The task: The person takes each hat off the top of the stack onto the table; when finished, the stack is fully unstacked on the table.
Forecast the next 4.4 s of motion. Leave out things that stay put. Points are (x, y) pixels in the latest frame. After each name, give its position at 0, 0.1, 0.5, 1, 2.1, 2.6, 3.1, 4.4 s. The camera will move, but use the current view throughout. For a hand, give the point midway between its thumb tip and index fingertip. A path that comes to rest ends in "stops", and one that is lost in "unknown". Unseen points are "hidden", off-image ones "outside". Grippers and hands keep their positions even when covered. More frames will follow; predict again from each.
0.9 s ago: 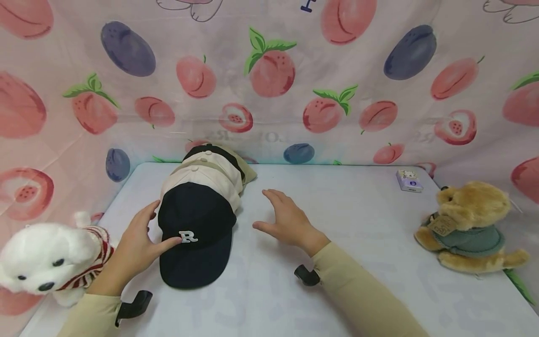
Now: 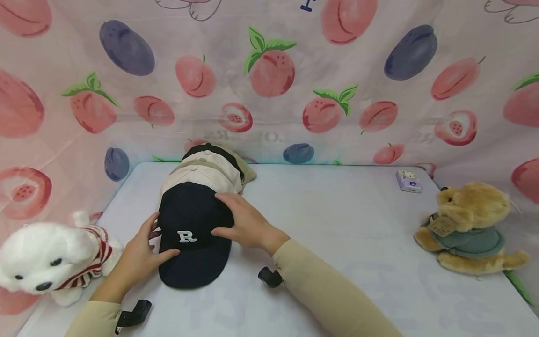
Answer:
navy cap with white R: (195, 231) (195, 231) (194, 232) (193, 235) (216, 223) (245, 217) (274, 223) (316, 201)
left hand: (171, 230) (170, 231) (171, 236) (171, 236) (190, 223) (219, 217) (248, 217) (283, 220)
right hand: (217, 212) (215, 211) (213, 210) (214, 209) (239, 193) (267, 186) (292, 184) (338, 164)

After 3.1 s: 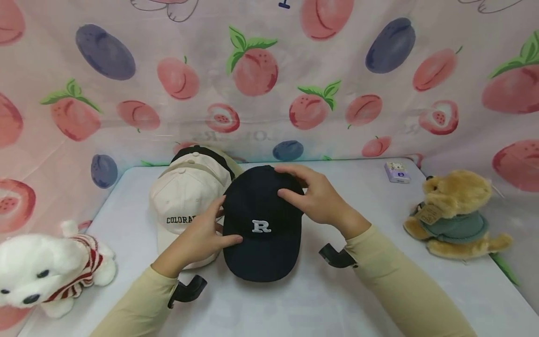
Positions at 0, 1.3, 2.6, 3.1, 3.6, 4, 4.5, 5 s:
navy cap with white R: (263, 221) (304, 197) (342, 176) (343, 176) (348, 174) (353, 171) (357, 170) (359, 168)
left hand: (238, 216) (273, 218) (320, 197) (326, 196) (332, 193) (339, 193) (345, 194) (345, 190)
right hand: (278, 181) (324, 159) (353, 143) (359, 145) (362, 143) (366, 139) (371, 139) (376, 138)

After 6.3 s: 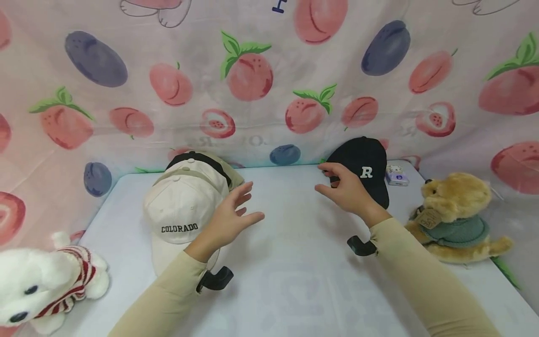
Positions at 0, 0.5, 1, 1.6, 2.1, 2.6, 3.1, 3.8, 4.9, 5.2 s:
white COLORADO cap: (184, 224) (184, 224) (184, 224) (184, 224) (184, 224) (182, 226) (182, 226) (181, 227) (190, 221) (202, 220)
left hand: (260, 198) (225, 203) (194, 207) (153, 215) (148, 223) (154, 233) (160, 236) (160, 234) (167, 225) (178, 223)
right hand: (318, 177) (294, 184) (271, 190) (248, 197) (223, 202) (210, 206) (204, 211) (202, 210) (217, 199) (228, 196)

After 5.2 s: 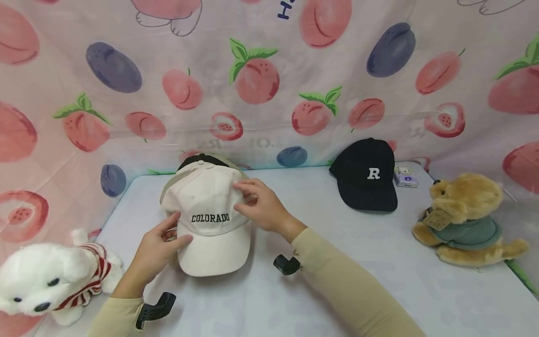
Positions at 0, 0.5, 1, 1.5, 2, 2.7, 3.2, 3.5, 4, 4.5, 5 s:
white COLORADO cap: (210, 216) (228, 212) (255, 206) (278, 201) (289, 197) (294, 191) (303, 187) (307, 184) stops
left hand: (188, 222) (204, 216) (230, 211) (255, 209) (265, 207) (268, 206) (282, 205) (289, 204) (292, 200) stops
right hand: (236, 196) (254, 190) (278, 183) (301, 178) (316, 175) (324, 174) (330, 169) (333, 166) (331, 162) stops

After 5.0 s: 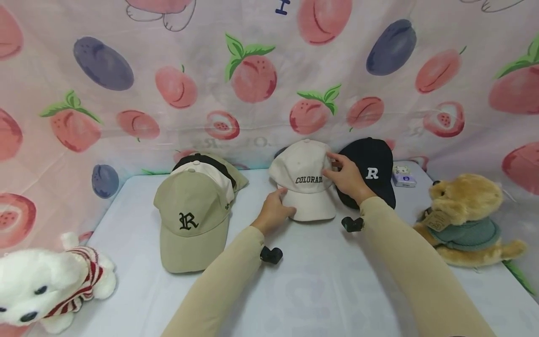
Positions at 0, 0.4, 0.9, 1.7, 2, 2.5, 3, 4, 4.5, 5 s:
left hand: (292, 198) (296, 198) (298, 199) (300, 201) (298, 202) (282, 201) (259, 207) (206, 222) (175, 223) (162, 227)
right hand: (327, 162) (332, 163) (338, 171) (347, 180) (346, 181) (343, 184) (329, 193) (292, 204) (269, 207) (247, 205)

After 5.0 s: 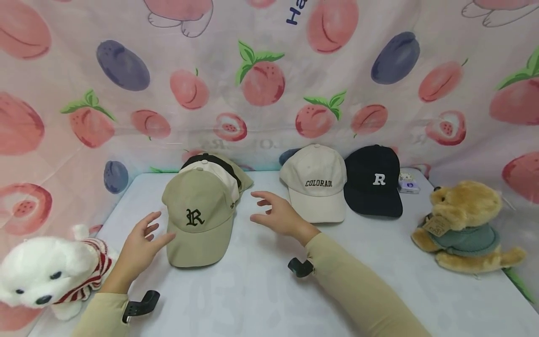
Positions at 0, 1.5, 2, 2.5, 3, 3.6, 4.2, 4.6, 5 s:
khaki cap with black gothic R: (198, 215) (197, 216) (196, 217) (198, 218) (199, 221) (200, 223) (203, 227) (212, 227) (225, 228)
left hand: (170, 222) (179, 230) (178, 230) (178, 229) (179, 231) (179, 233) (181, 235) (189, 235) (201, 238)
right hand: (253, 204) (222, 205) (218, 204) (217, 201) (222, 195) (217, 197) (221, 197) (230, 195) (243, 195)

